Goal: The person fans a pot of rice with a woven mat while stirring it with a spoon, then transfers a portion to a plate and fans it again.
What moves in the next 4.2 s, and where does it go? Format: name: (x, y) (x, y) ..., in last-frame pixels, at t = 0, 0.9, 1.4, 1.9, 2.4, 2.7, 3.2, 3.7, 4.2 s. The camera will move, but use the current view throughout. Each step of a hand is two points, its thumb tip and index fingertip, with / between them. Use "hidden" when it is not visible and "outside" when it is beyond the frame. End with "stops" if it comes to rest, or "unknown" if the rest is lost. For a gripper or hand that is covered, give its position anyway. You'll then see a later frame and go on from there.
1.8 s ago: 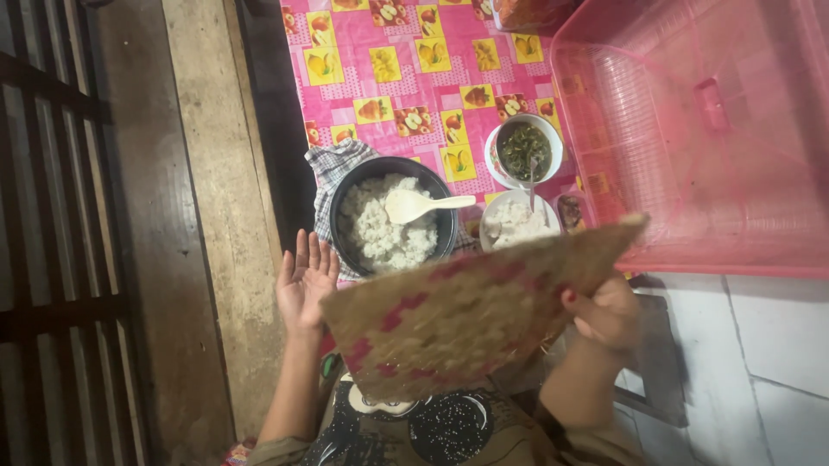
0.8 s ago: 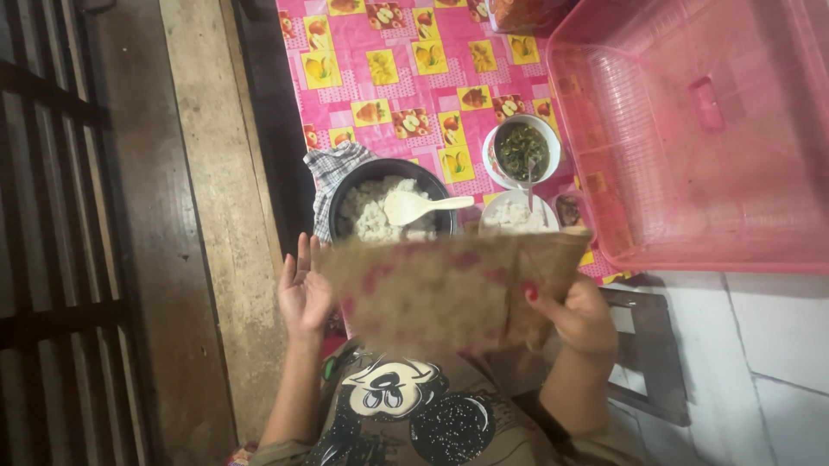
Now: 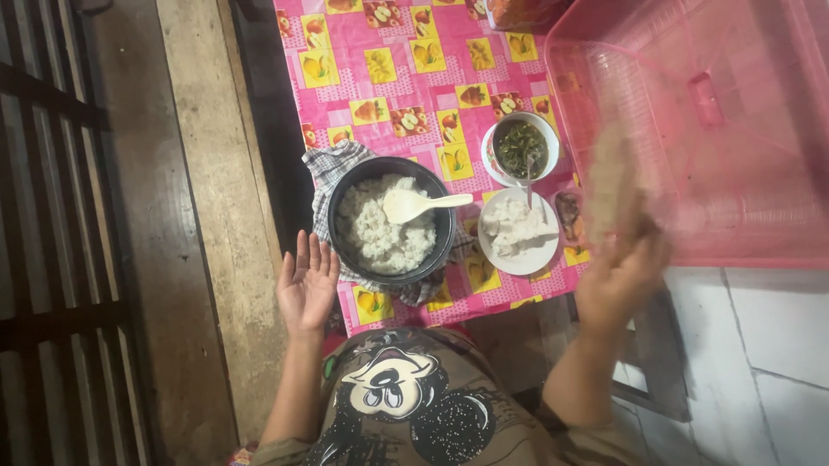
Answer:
woven hand fan: (611, 188) (600, 164) (460, 277) (531, 216) (497, 232) (462, 350) (635, 180) (444, 284) (510, 235)
right hand: (611, 239)/(635, 211) (608, 229)/(627, 213) (543, 294)/(537, 272) (574, 242)/(586, 216) (550, 275)/(551, 265) (574, 330)/(568, 300) (638, 243)/(663, 221) (528, 317)/(526, 291) (567, 264)/(577, 236)

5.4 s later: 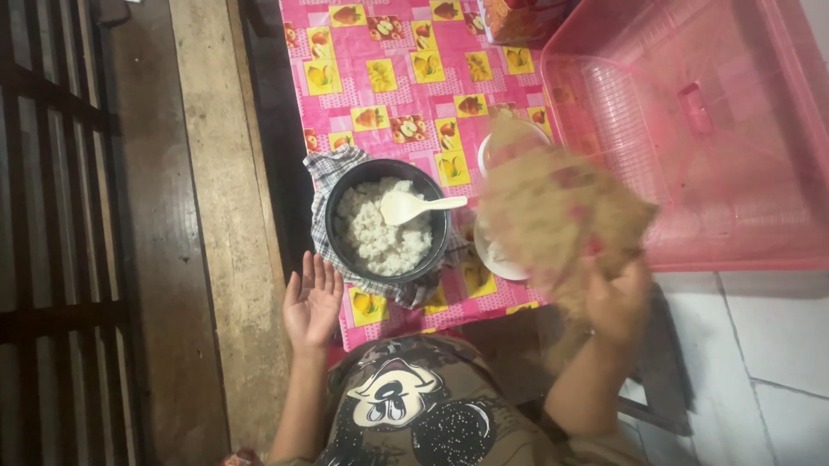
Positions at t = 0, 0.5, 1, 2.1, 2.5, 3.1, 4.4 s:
woven hand fan: (560, 210) (461, 260) (469, 259) (458, 293) (593, 171) (442, 342) (457, 268)
right hand: (591, 257)/(604, 234) (522, 298)/(517, 275) (533, 267)/(539, 229) (538, 296)/(531, 267) (608, 232)/(624, 207) (535, 316)/(521, 288) (526, 277)/(528, 249)

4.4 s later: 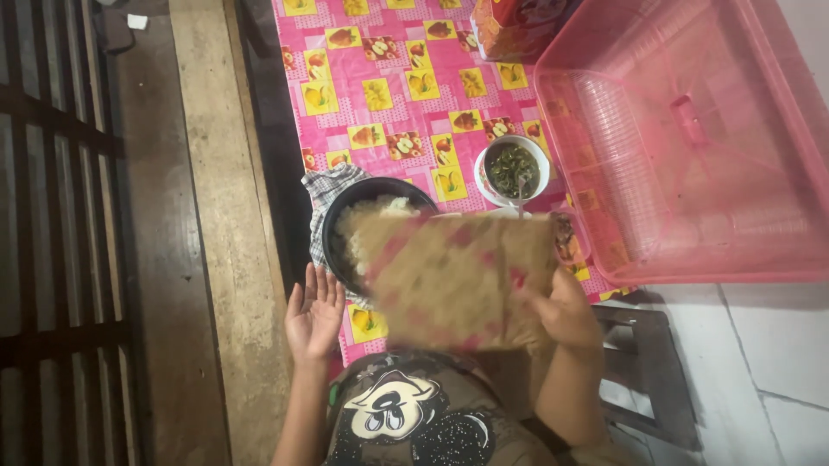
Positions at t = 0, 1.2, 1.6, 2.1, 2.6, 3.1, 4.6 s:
woven hand fan: (453, 278) (503, 251) (555, 217) (454, 394) (585, 196) (432, 351) (434, 314)
right hand: (523, 286)/(524, 258) (550, 283)/(559, 256) (567, 270)/(577, 244) (549, 377)/(526, 367) (585, 261)/(605, 235) (505, 353)/(486, 335) (520, 312)/(512, 280)

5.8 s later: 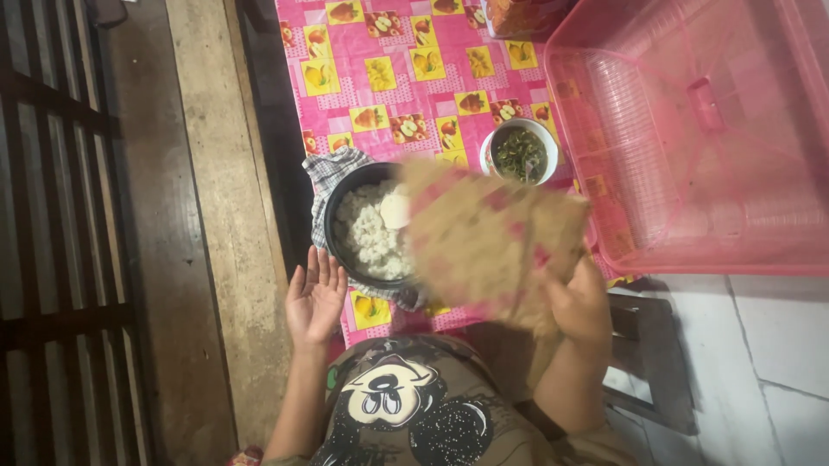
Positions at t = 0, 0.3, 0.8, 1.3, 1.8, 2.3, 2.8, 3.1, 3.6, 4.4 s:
woven hand fan: (490, 241) (595, 167) (489, 234) (561, 202) (468, 258) (501, 235) (461, 272) (627, 182) (419, 343) (595, 179)
right hand: (541, 268)/(550, 236) (594, 245)/(610, 214) (538, 301)/(540, 264) (558, 275)/(566, 242) (535, 278)/(539, 255) (532, 277)/(530, 255) (537, 289)/(538, 264) (607, 245)/(630, 217) (507, 346)/(487, 327) (587, 242)/(604, 211)

